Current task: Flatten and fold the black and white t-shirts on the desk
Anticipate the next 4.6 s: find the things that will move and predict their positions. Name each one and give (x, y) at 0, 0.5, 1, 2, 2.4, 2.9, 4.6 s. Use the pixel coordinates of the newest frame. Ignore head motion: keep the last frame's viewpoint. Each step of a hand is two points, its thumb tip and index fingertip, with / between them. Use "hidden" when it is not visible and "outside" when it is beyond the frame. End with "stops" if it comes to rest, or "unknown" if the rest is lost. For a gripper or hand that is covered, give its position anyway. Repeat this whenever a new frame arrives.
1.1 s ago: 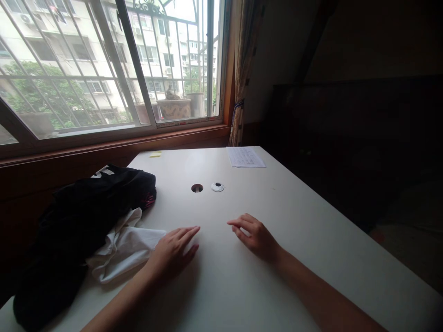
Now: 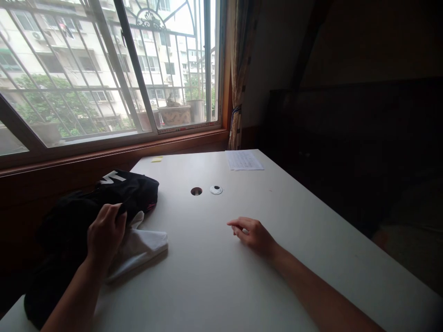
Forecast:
black t-shirt with white LIFE print: (100, 205) (199, 236) (211, 233) (233, 229) (232, 228) (237, 241) (215, 194)
white t-shirt: (138, 249) (138, 249) (138, 249) (122, 246) (119, 236) stops
left hand: (124, 211)/(124, 209) (202, 282)/(219, 272) (170, 240)/(179, 219) (113, 225)/(120, 213) (155, 224)/(159, 216) (190, 251)/(193, 247) unknown
right hand: (236, 228)/(227, 227) (235, 229)/(226, 212) (258, 208)/(253, 205) (275, 203)/(268, 203) (257, 209)/(249, 205) (247, 223)/(248, 225) (289, 138)/(292, 132)

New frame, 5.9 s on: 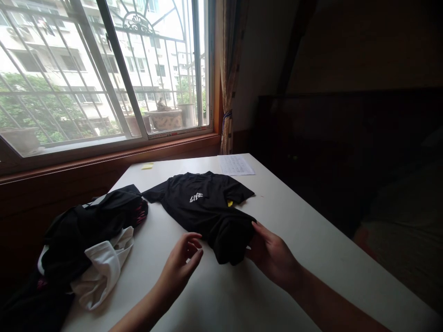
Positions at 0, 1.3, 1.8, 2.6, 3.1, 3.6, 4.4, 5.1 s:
black t-shirt with white LIFE print: (208, 210) (201, 250) (199, 250) (205, 252) (221, 250) (220, 245) (219, 242) (217, 240)
left hand: (205, 252)/(204, 242) outside/(160, 318) unknown
right hand: (251, 222)/(241, 218) (254, 269)/(261, 270) (267, 305)/(250, 281) (248, 212)/(241, 205) (276, 206)/(271, 206) (256, 194)/(250, 195) (221, 191)/(216, 190) (226, 185)/(219, 185)

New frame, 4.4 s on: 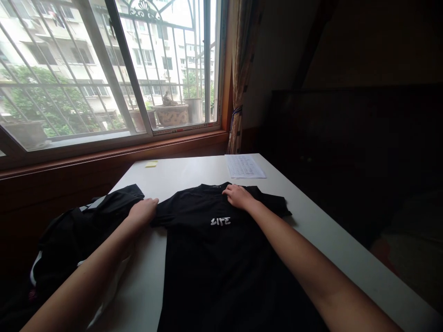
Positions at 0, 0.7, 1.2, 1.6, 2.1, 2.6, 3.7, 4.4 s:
left hand: (154, 208)/(158, 208) (197, 193)/(205, 191) (195, 193)/(201, 189) (198, 189)/(196, 184) (202, 190)/(199, 186) (194, 188)/(192, 182) (204, 194)/(202, 186) (203, 194)/(199, 186)
right hand: (228, 196)/(223, 194) (235, 189)/(226, 188) (233, 193)/(225, 190) (235, 184)/(231, 184) (232, 187)/(230, 185) (235, 187)/(230, 182) (244, 193)/(242, 186) (279, 196)/(278, 198)

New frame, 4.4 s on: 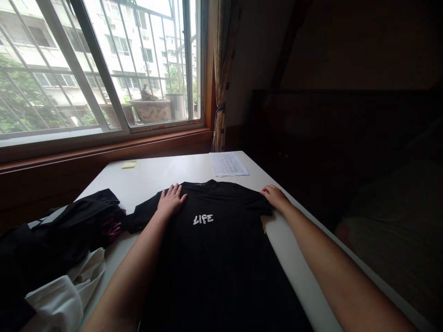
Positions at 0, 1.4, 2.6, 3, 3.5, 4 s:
left hand: (186, 195)/(183, 186) (137, 196)/(139, 193) (201, 221)/(202, 208) (204, 226)/(205, 209) (213, 230)/(216, 215) (220, 233)/(220, 216)
right hand: (261, 192)/(260, 194) (267, 189)/(268, 180) (263, 207)/(264, 198) (266, 205)/(268, 197) (261, 207)/(263, 195) (266, 209)/(263, 197)

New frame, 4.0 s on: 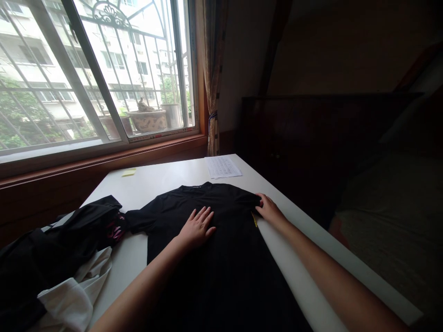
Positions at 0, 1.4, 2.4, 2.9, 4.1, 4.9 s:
black t-shirt with white LIFE print: (208, 254) (205, 254) (204, 248) stops
left hand: (215, 229)/(216, 213) (181, 210)/(182, 210) (188, 202)/(190, 198) (183, 197)/(186, 192) (181, 196)/(182, 184) (163, 200)/(162, 193)
right hand: (258, 206)/(255, 194) (218, 208)/(216, 203) (201, 201)/(200, 199) (205, 195)/(202, 194) (210, 190)/(207, 181) (216, 192)/(217, 185)

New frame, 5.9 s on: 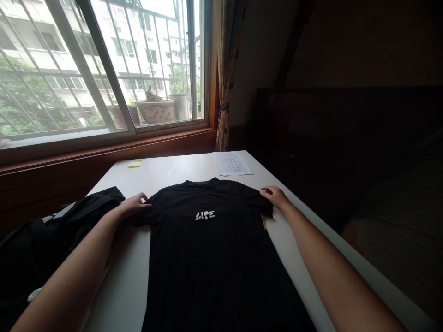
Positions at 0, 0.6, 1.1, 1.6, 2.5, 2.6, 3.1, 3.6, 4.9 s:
black t-shirt with white LIFE print: (211, 250) (211, 250) (213, 249) (212, 254) (212, 260) (212, 261) (214, 264) (212, 265) (210, 258)
left hand: (152, 204)/(147, 202) (147, 196)/(145, 198) (156, 193)/(157, 187) unknown
right hand: (262, 193)/(262, 191) (266, 191)/(268, 190) (268, 189)/(268, 185) (269, 215)/(264, 213) (276, 209)/(269, 210) (276, 209)/(269, 210) (248, 211)/(241, 204) (237, 233)/(231, 217) (235, 208)/(234, 199)

